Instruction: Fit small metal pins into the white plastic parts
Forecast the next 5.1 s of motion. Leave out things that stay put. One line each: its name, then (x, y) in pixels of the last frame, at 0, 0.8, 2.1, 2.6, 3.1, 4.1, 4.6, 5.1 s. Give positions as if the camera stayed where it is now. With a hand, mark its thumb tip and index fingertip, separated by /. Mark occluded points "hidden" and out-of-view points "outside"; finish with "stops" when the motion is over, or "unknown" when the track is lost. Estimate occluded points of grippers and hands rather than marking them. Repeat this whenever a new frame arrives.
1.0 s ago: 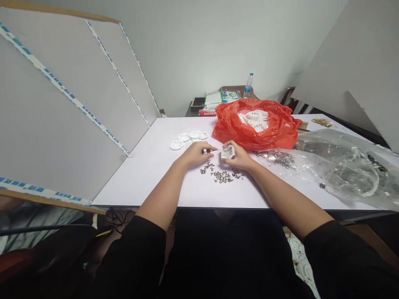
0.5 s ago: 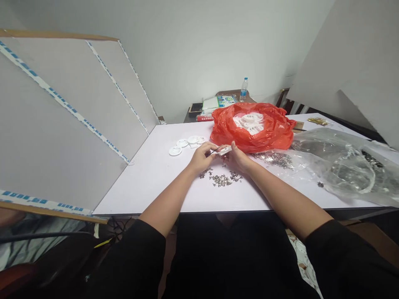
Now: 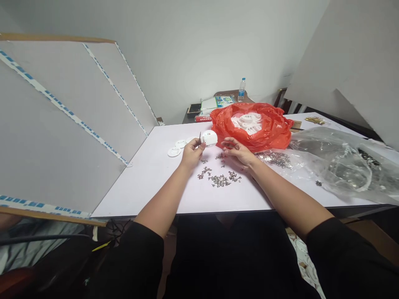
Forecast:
white round plastic part: (209, 138) (216, 145) (217, 150) (218, 149) (219, 152) (220, 155) stops
small thin screwdriver: (199, 140) (204, 147) (204, 150) (205, 151) (202, 153) (200, 163) (205, 155) (204, 149)
left hand: (207, 142)/(203, 145) (214, 147)/(209, 150) (215, 153)/(210, 155) (215, 154)/(212, 154) (207, 157)/(207, 157) (201, 172)/(201, 172) (206, 159)/(205, 159) (208, 152)/(206, 151)
right hand: (224, 153)/(225, 141) (224, 146)/(219, 145) (218, 152)/(217, 150) (219, 151)/(219, 150) (222, 149)/(221, 149) (223, 150)/(222, 150) (222, 150)/(220, 150) (220, 152)/(219, 152)

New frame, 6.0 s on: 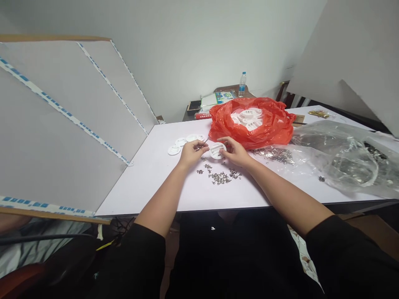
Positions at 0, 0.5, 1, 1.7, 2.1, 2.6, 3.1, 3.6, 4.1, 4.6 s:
white round plastic part: (217, 151) (216, 148) (215, 148) (215, 147) (216, 148) (216, 148) (216, 150) (219, 152) (222, 159) (221, 159)
small thin screwdriver: (201, 145) (204, 148) (205, 147) (203, 146) (204, 144) (204, 144) (203, 145) (206, 147) (208, 159) (209, 162)
left hand: (210, 149)/(207, 146) (211, 150)/(208, 150) (209, 148)/(207, 150) (213, 148)/(207, 147) (213, 150)/(207, 148) (212, 152)/(207, 150) (212, 155)/(206, 152) (216, 157)/(209, 154) (210, 162)/(214, 160) (211, 165)/(216, 165)
right hand: (220, 152)/(217, 142) (218, 151)/(220, 146) (215, 153)/(221, 147) (217, 152)/(224, 146) (218, 151)/(224, 146) (219, 152)/(224, 147) (219, 154)/(223, 148) (215, 167)/(215, 143) (219, 169)/(215, 154) (219, 169)/(216, 155)

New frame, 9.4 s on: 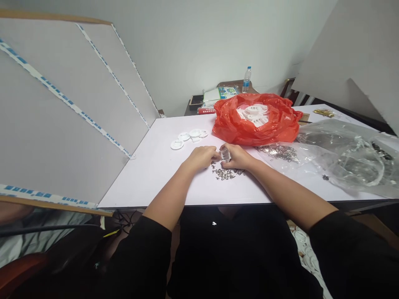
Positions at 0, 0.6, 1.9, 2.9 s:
white round plastic part: (225, 154) (223, 145) (229, 137) hidden
small thin screwdriver: (216, 158) (211, 145) (204, 137) (205, 140)
left hand: (212, 159)/(215, 163) (223, 149)/(218, 147) (211, 136)/(211, 137) (212, 138)/(213, 141)
right hand: (222, 164)/(220, 152) (229, 135)/(215, 146) (229, 143)/(224, 136) (212, 240)/(203, 235)

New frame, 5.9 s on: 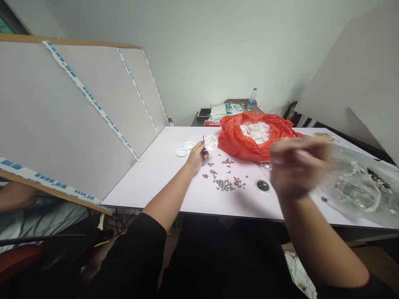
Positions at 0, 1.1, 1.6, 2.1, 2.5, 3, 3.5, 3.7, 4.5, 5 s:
white round plastic part: (211, 143) (234, 152) (234, 151) (231, 152) (229, 153) (225, 155) (224, 156) (224, 157) (224, 156) (228, 156)
small thin screwdriver: (204, 146) (225, 163) (221, 160) (211, 150) stops
left hand: (207, 144)/(206, 145) (228, 166)/(232, 164) (222, 161)/(223, 163) (220, 155)/(219, 152) (218, 154)/(217, 149) (217, 154)/(216, 152) (219, 154)/(218, 152) (222, 156)/(218, 151) (224, 156)/(220, 156) (221, 154)/(217, 156)
right hand: (282, 148)/(271, 145) (234, 149)/(235, 152) (233, 148)/(232, 149) (229, 151)/(232, 150) (228, 153)/(230, 150) (225, 156)/(224, 153) (229, 158)/(223, 154) (224, 157)/(222, 157) (222, 156)/(223, 157) (221, 159)/(223, 150)

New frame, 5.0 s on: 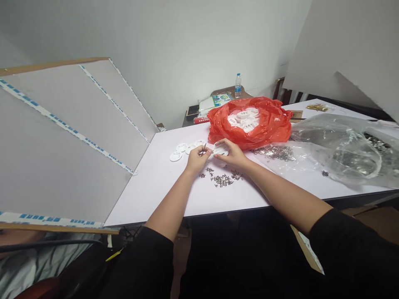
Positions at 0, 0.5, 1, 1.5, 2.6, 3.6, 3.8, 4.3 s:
right hand: (214, 155)/(215, 146) (215, 157)/(212, 142) (214, 157)/(212, 144) (213, 158)/(213, 142) (213, 162)/(213, 145) (213, 163)/(212, 146) (213, 163)/(211, 149) (215, 165)/(211, 151)

